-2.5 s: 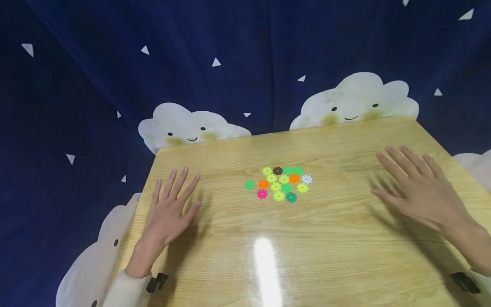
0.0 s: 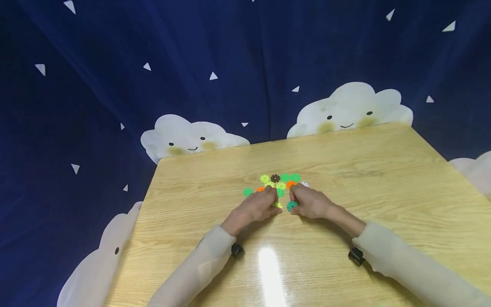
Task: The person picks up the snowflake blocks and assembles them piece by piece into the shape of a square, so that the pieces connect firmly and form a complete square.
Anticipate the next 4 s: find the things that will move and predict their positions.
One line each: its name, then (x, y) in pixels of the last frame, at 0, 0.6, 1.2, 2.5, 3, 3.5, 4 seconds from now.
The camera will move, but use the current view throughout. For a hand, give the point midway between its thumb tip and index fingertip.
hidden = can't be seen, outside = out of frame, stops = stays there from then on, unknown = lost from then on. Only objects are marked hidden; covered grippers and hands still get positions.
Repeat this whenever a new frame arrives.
yellow snowflake block: (279, 206) (273, 202) (260, 189) (266, 198) (268, 202) (272, 205) (265, 214)
teal snowflake block: (292, 206) (295, 204) (294, 190) (278, 195) (279, 198) (281, 204) (274, 213)
left hand: (280, 208) (278, 207) (268, 192) (272, 207) (273, 210) (277, 214) (273, 220)
right hand: (294, 208) (296, 209) (293, 191) (281, 198) (282, 198) (291, 204) (279, 216)

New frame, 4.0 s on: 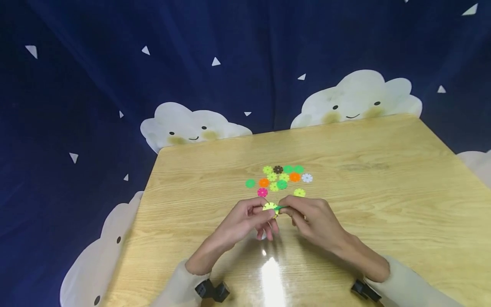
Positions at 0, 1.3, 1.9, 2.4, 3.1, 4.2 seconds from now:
yellow snowflake block: (270, 209) (248, 199) (248, 196) (250, 197) (258, 203) (264, 207)
teal snowflake block: (278, 208) (259, 196) (257, 194) (260, 193) (270, 200) (276, 204)
yellow snowflake block: (299, 193) (299, 193) (297, 193) (302, 195) (295, 195) (286, 195)
left hand: (277, 215) (262, 198) (260, 193) (265, 194) (273, 202) (280, 206)
right hand: (283, 211) (304, 179) (298, 193) (302, 197) (296, 193) (290, 193)

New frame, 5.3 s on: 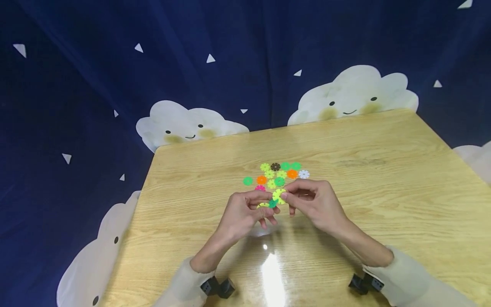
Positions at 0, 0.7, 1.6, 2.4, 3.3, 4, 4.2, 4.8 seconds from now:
yellow snowflake block: (263, 206) (268, 215) (254, 208) stops
teal snowflake block: (273, 204) (276, 203) (264, 205) stops
white snowflake block: (304, 175) (304, 175) (304, 175) (303, 175) (304, 175) (310, 177) (310, 180) (298, 184)
right hand: (284, 196) (283, 193) (307, 162) (308, 168) (305, 175) (308, 180) (309, 185) (298, 185)

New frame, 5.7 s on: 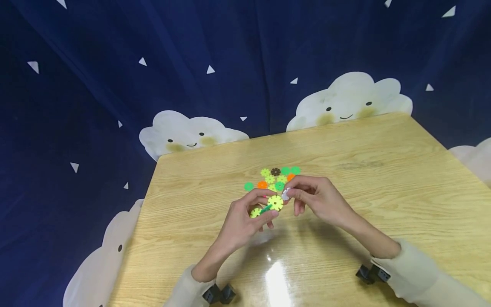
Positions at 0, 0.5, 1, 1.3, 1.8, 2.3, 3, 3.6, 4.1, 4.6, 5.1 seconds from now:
yellow snowflake block: (255, 212) (258, 214) (260, 215) (272, 232) (276, 240) (257, 238) (258, 243) (261, 246) (263, 246) (264, 246) (269, 242)
teal snowflake block: (265, 210) (267, 211) (269, 212) (277, 224) (277, 228) (264, 228) (262, 230) (263, 232) (265, 232) (266, 233) (269, 228)
yellow snowflake block: (275, 203) (278, 205) (280, 206) (282, 210) (282, 217) (268, 218) (265, 219) (265, 220) (267, 220) (268, 221) (268, 216)
white snowflake block: (286, 194) (283, 197) (285, 197) (285, 199) (278, 202) (272, 207) (270, 209) (269, 210) (271, 209) (272, 209) (270, 204)
orange snowflake block: (291, 177) (291, 177) (291, 177) (291, 177) (291, 177) (291, 177) (291, 177) (291, 177) (293, 179) (296, 182) (299, 185)
left hand: (280, 203) (282, 206) (284, 207) (283, 209) (286, 203) (278, 207) (272, 209) (270, 209) (271, 208) (273, 209) (273, 204)
right hand: (288, 195) (286, 200) (288, 201) (286, 201) (280, 204) (287, 178) (300, 171) (296, 177) (295, 179) (298, 181) (300, 184)

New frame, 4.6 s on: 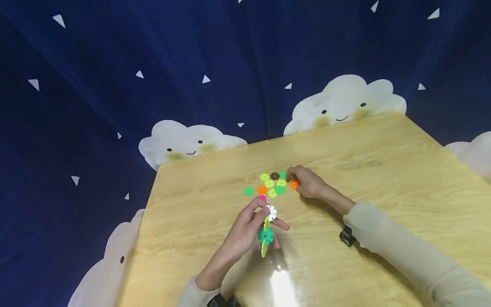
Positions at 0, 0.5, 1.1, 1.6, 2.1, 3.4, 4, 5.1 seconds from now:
yellow snowflake block: (264, 250) (269, 245) (276, 241) (277, 239) (279, 235) (277, 235) (281, 233) (262, 228)
teal snowflake block: (266, 236) (268, 232) (271, 227) (273, 224) (274, 221) (272, 221) (275, 219) (259, 215)
yellow snowflake block: (267, 224) (267, 220) (268, 217) (269, 214) (270, 210) (268, 209) (272, 208) (255, 205)
white snowflake block: (271, 212) (269, 208) (265, 205) (267, 202) (268, 199) (266, 198) (270, 196) (251, 188)
orange snowflake block: (295, 185) (297, 188) (288, 183) (285, 179) (285, 184) (276, 195) (276, 192) (264, 190)
left hand: (271, 212) (271, 208) (267, 204) (271, 200) (271, 197) (268, 198) (272, 194) (264, 188)
right hand: (296, 184) (299, 187) (293, 181) (290, 178) (288, 181) (283, 195) (285, 191) (289, 167)

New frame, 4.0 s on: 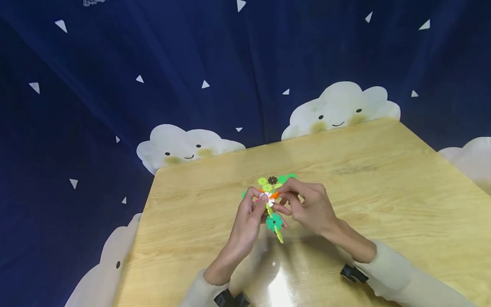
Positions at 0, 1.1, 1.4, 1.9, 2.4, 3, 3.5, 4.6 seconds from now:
yellow snowflake block: (279, 236) (261, 231) (261, 231) (261, 230) (261, 231) (260, 232) (261, 231) (265, 230)
teal snowflake block: (274, 222) (258, 218) (258, 218) (258, 217) (257, 218) (256, 218) (257, 217) (260, 217)
yellow snowflake block: (270, 211) (254, 208) stops
white snowflake block: (269, 199) (250, 191) stops
orange snowflake block: (275, 195) (263, 193) stops
light green snowflake block: (277, 194) (277, 194) (277, 194) (277, 194) (277, 194) (278, 194) (282, 197) (284, 185)
left hand: (270, 197) (262, 191) stops
right hand: (283, 194) (287, 171) (289, 170) (287, 177) (283, 189) (279, 195) (281, 198) (285, 184)

